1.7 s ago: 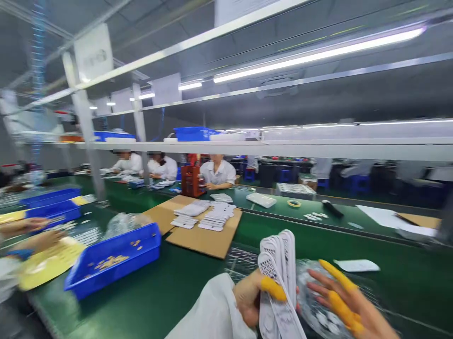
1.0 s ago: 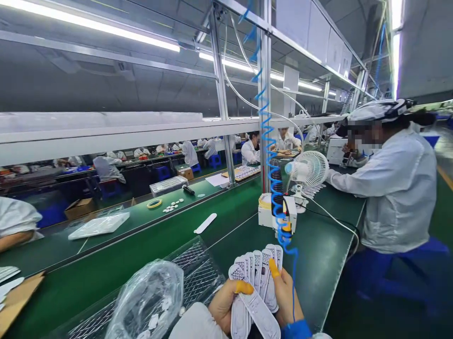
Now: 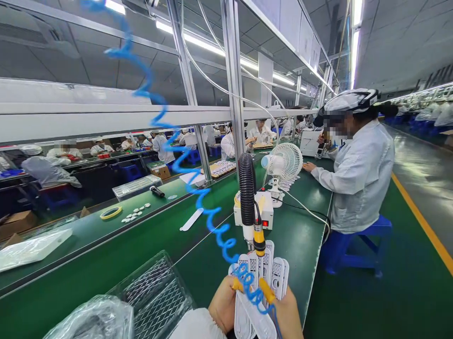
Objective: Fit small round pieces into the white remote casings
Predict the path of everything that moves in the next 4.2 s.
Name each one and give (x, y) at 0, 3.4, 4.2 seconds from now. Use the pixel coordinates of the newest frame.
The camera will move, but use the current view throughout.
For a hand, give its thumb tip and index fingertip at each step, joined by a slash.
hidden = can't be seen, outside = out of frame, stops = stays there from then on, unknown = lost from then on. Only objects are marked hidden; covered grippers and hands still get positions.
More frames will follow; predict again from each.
right hand: (264, 278)/(266, 274) outside outside

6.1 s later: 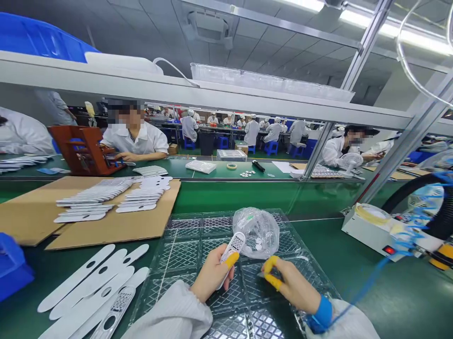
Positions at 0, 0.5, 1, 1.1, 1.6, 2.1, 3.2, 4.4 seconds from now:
white remote casing: (231, 254) (225, 260) (225, 258) (222, 256) (217, 251) (220, 249) (223, 247) (211, 226)
small white circuit board: (263, 274) (280, 254) (294, 235) (297, 232) (222, 237) (225, 237) (227, 240) (213, 219)
left hand: (238, 257)/(238, 260) (233, 250)/(234, 261) (230, 248)/(230, 261) (226, 244)/(228, 258) (212, 239)/(227, 246) (223, 241)/(227, 250) (229, 244)/(230, 246) (220, 221)/(220, 224)

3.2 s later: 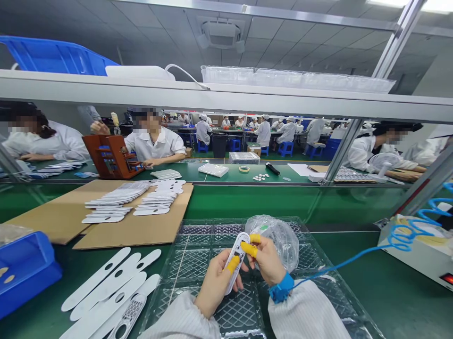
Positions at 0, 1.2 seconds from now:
white remote casing: (236, 261) (222, 235)
small white circuit board: (239, 252) (225, 227)
left hand: (242, 258)/(244, 259) (233, 230)/(232, 233)
right hand: (242, 247)/(243, 247) (279, 258)/(275, 253)

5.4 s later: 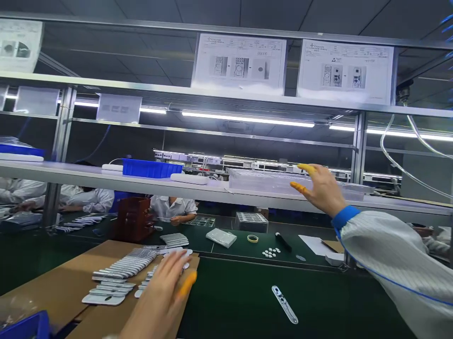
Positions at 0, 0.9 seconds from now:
left hand: (191, 260)/(201, 239) (213, 172)/(210, 169)
right hand: (293, 185)/(299, 172) (276, 177)/(273, 174)

